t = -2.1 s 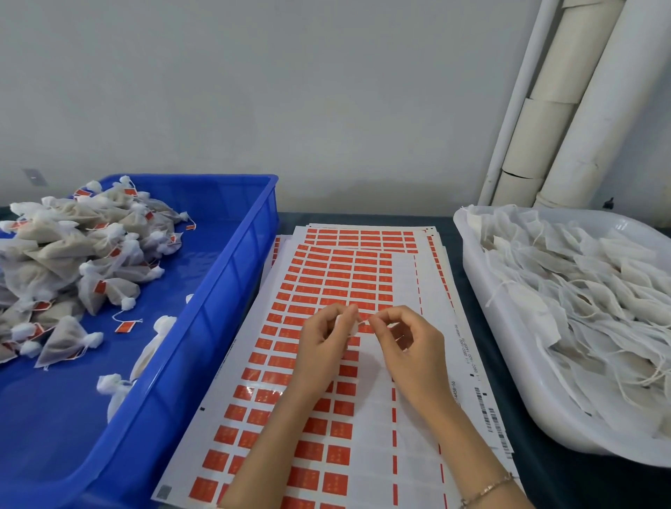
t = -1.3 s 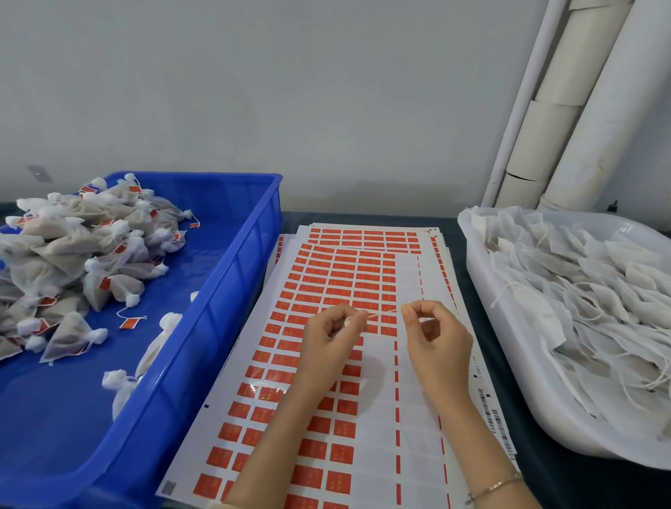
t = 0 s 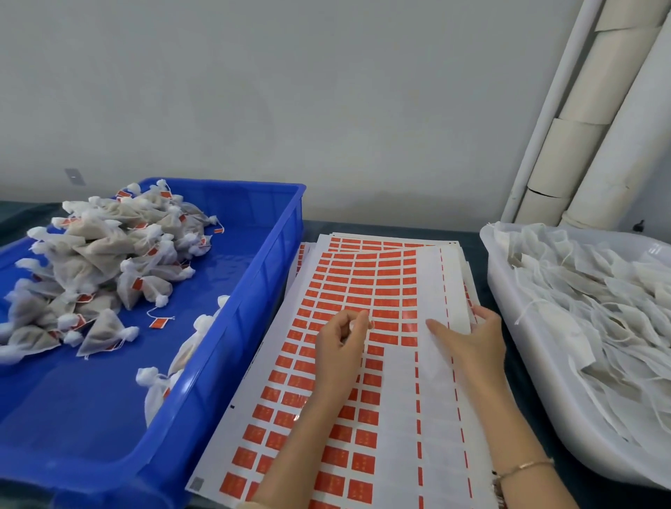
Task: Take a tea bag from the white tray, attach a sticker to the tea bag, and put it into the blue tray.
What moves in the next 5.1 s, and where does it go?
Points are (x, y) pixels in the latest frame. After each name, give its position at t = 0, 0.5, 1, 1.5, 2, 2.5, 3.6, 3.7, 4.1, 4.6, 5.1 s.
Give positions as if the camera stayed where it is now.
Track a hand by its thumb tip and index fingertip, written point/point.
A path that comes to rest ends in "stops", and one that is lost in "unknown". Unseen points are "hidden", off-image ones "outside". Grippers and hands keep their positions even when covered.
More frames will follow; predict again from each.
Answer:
white tea bag with string (first): hidden hidden hidden (385, 319) (380, 318) (360, 311) (364, 339) (365, 338) (370, 337) (372, 333) (374, 322)
sheet of red stickers: (362, 365) (376, 357) (372, 360) (372, 357) (367, 355) (363, 360) (355, 364) stops
red sticker (first): (399, 340) (399, 340) (399, 340) (399, 340) (408, 329) (396, 325) (426, 315) (425, 321) (410, 331) (424, 318) (438, 311)
left hand: (362, 310)/(372, 323) (355, 296)/(366, 285) (414, 327)/(409, 317) (427, 351)/(420, 326) (412, 332)/(411, 321) (392, 315)/(391, 310) (379, 306)/(393, 294) (383, 299)/(389, 286) (378, 313)/(387, 294) (380, 313)/(397, 308) (401, 318)/(398, 315)
right hand: (426, 316)/(464, 304) (445, 333)/(440, 327) (438, 323)/(436, 318) (430, 340)/(429, 320) (427, 332)/(432, 318) (429, 340)/(429, 323) (426, 313)/(427, 299) (418, 312)/(412, 301) (408, 322)/(389, 301) (422, 316)/(400, 319) (435, 303)/(409, 310)

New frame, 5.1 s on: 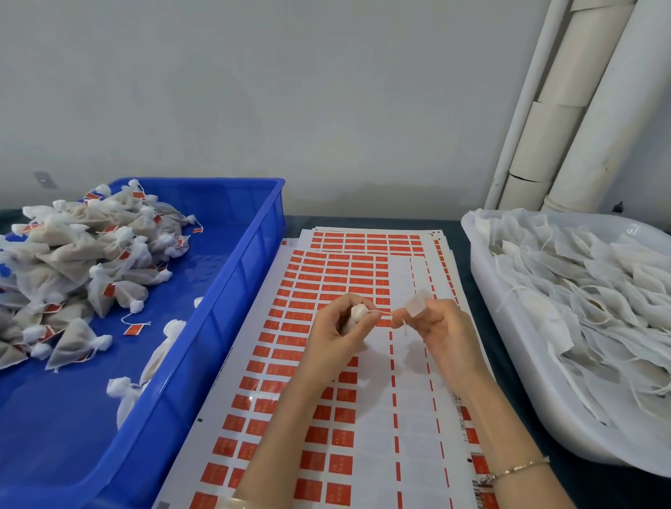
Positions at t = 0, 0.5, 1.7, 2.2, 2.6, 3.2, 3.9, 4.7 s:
white tea bag with string (first): (355, 318) (348, 322) (340, 320) (340, 321) (342, 322) (347, 326) (339, 325) (340, 324)
red sticker (first): (417, 303) (412, 303) (379, 313) (379, 313) (381, 314) (384, 321) (378, 320) (377, 321)
left hand: (383, 312)/(379, 310) (385, 315)/(383, 313) (371, 309)/(368, 308) (372, 309)/(370, 308) (374, 309)/(371, 309) (377, 312)/(380, 325) (368, 309)/(366, 325) (366, 307)/(368, 317)
right hand: (416, 295)/(391, 303) (414, 297)/(411, 296) (397, 305)/(390, 304) (378, 323)/(382, 316) (387, 318)/(387, 313) (388, 312)/(391, 308) (383, 324)/(384, 310) (379, 319)/(382, 314)

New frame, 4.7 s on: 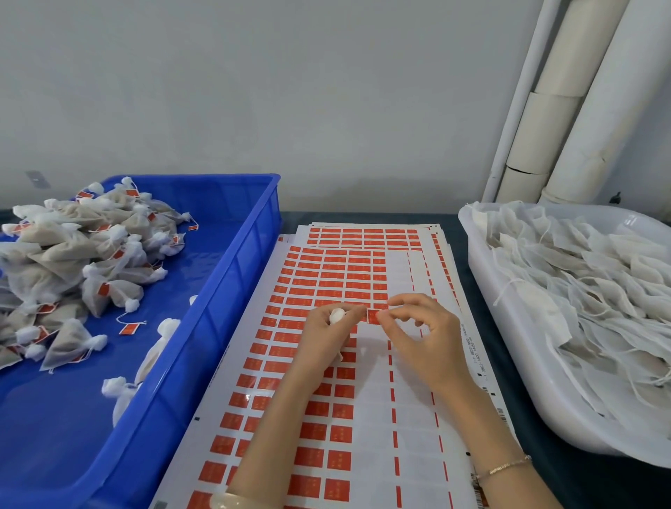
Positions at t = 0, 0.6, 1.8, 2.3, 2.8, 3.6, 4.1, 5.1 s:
white tea bag with string (first): (337, 320) (350, 324) (337, 354) (95, 295) (125, 383) (123, 374) stops
red sticker (first): (374, 316) (381, 320) (356, 337) (136, 280) hidden hidden hidden (133, 382)
white tea bag with string (second): hidden hidden hidden hidden hidden (575, 331) (552, 320) (375, 351)
left hand: (363, 302)/(365, 313) (380, 318)/(381, 316) (351, 344)/(351, 321) (124, 285)/(132, 284) (125, 349)/(139, 321) (540, 325)/(584, 290) (546, 286)/(549, 285) (371, 317)/(382, 319)
right hand: (376, 315)/(379, 309) (379, 318)/(381, 315) (356, 338)/(353, 331) (129, 284)/(125, 273) (159, 345)/(155, 345) (576, 349)/(591, 335) (566, 305)/(560, 312) (385, 319)/(384, 315)

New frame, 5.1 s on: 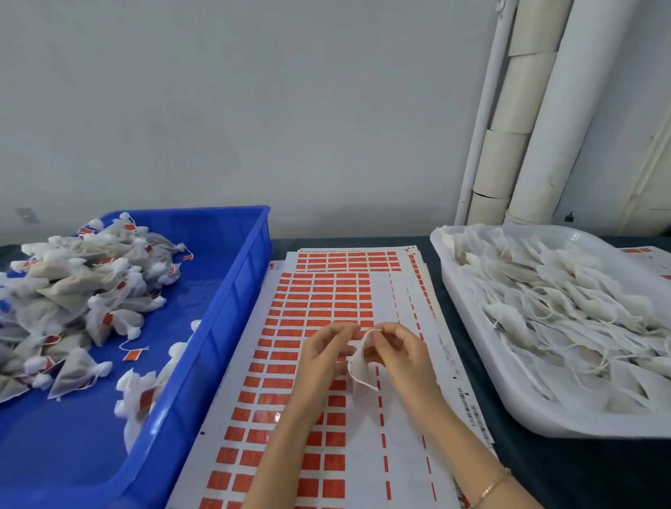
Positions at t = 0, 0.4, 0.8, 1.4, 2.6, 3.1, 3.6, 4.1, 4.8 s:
white tea bag with string (second): (361, 360) (360, 345) (349, 349) (347, 365) (349, 367) (357, 371) (347, 340) (346, 333) (356, 341)
left hand: (356, 330)/(366, 331) (364, 340)/(360, 334) (346, 330)/(344, 332) (353, 332)/(354, 332) (342, 326)/(369, 346) (357, 344)/(379, 365) (345, 324)/(362, 327) (350, 342)/(352, 324) (350, 331)/(366, 337)
right hand: (368, 331)/(367, 328) (374, 326)/(366, 319) (364, 340)/(366, 332) (366, 346)/(361, 336) (393, 330)/(392, 323) (416, 322)/(413, 317) (405, 332)/(404, 327) (361, 351)/(358, 348) (364, 334)/(359, 332)

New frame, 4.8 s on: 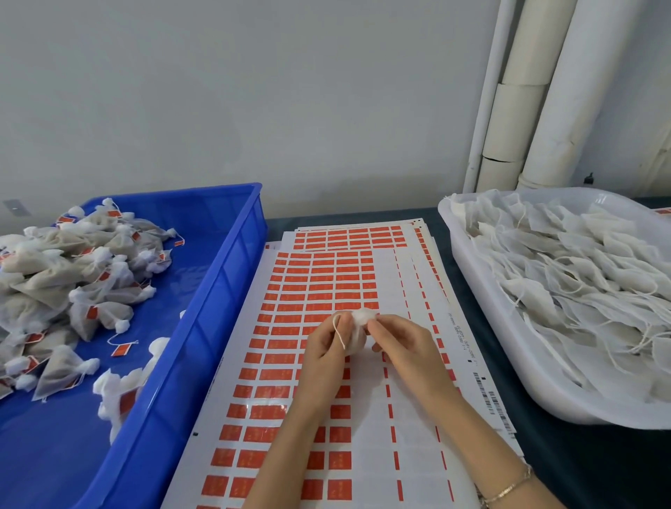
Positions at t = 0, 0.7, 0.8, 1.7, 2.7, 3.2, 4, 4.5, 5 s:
white tea bag with string (second): (360, 327) (363, 335) (363, 335) (359, 340) (356, 350) (355, 363) (362, 371) (357, 365) (355, 366)
left hand: (353, 317)/(371, 321) (362, 322)/(371, 318) (359, 321)/(369, 321) (356, 319)/(367, 323) (350, 320)/(362, 318) (360, 329)/(367, 319) (373, 327)/(379, 322) (363, 326)/(369, 338) (359, 327)/(367, 341)
right hand: (368, 320)/(363, 317) (372, 326)/(370, 320) (372, 325)/(373, 316) (369, 341)/(366, 331) (363, 347)/(361, 333) (356, 351)/(353, 334) (363, 340)/(361, 341) (367, 329)/(368, 351) (390, 315)/(398, 329)

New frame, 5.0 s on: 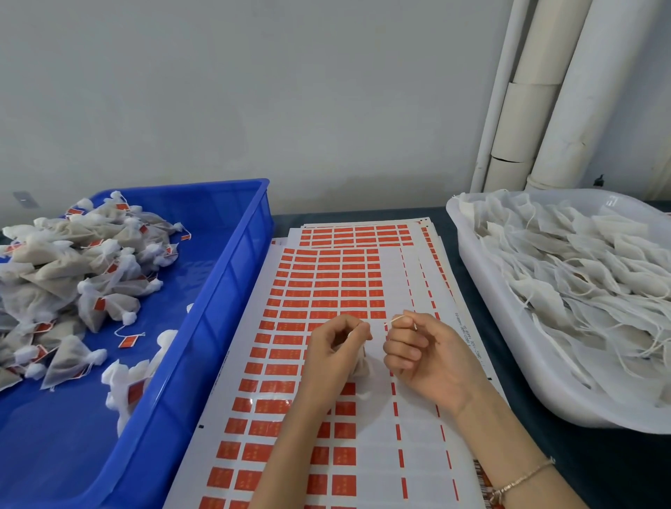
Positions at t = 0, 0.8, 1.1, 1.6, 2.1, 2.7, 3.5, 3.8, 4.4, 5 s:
sheet of red stickers: (335, 355) (335, 355) (335, 355) (335, 355) (334, 339) (333, 335) (341, 331) (343, 331) (341, 331) (338, 341)
white tea bag with string (second): (361, 363) (365, 365) (349, 349) (347, 344) (327, 306) (349, 314) (351, 319) (352, 320) (334, 308) (343, 314)
red sticker (second): (370, 314) (370, 314) (370, 314) (370, 314) (370, 314) (370, 314) (370, 314) (372, 298) (362, 292) (377, 301)
left hand: (365, 324)/(373, 338) (380, 328)/(387, 342) (352, 312)/(361, 322) (341, 309)/(352, 316) (340, 281)/(335, 269) (364, 304)/(373, 298) (383, 310)/(378, 290) (381, 311)/(377, 296) (358, 291)/(355, 283) (376, 302)/(378, 298)
right hand: (397, 313)/(405, 328) (416, 304)/(416, 315) (399, 306)/(392, 318) (377, 329)/(409, 285) (379, 327)/(397, 294) (396, 303)/(396, 302) (404, 294)/(402, 292) (405, 294)/(403, 292) (412, 299)/(415, 300) (375, 305)/(379, 284)

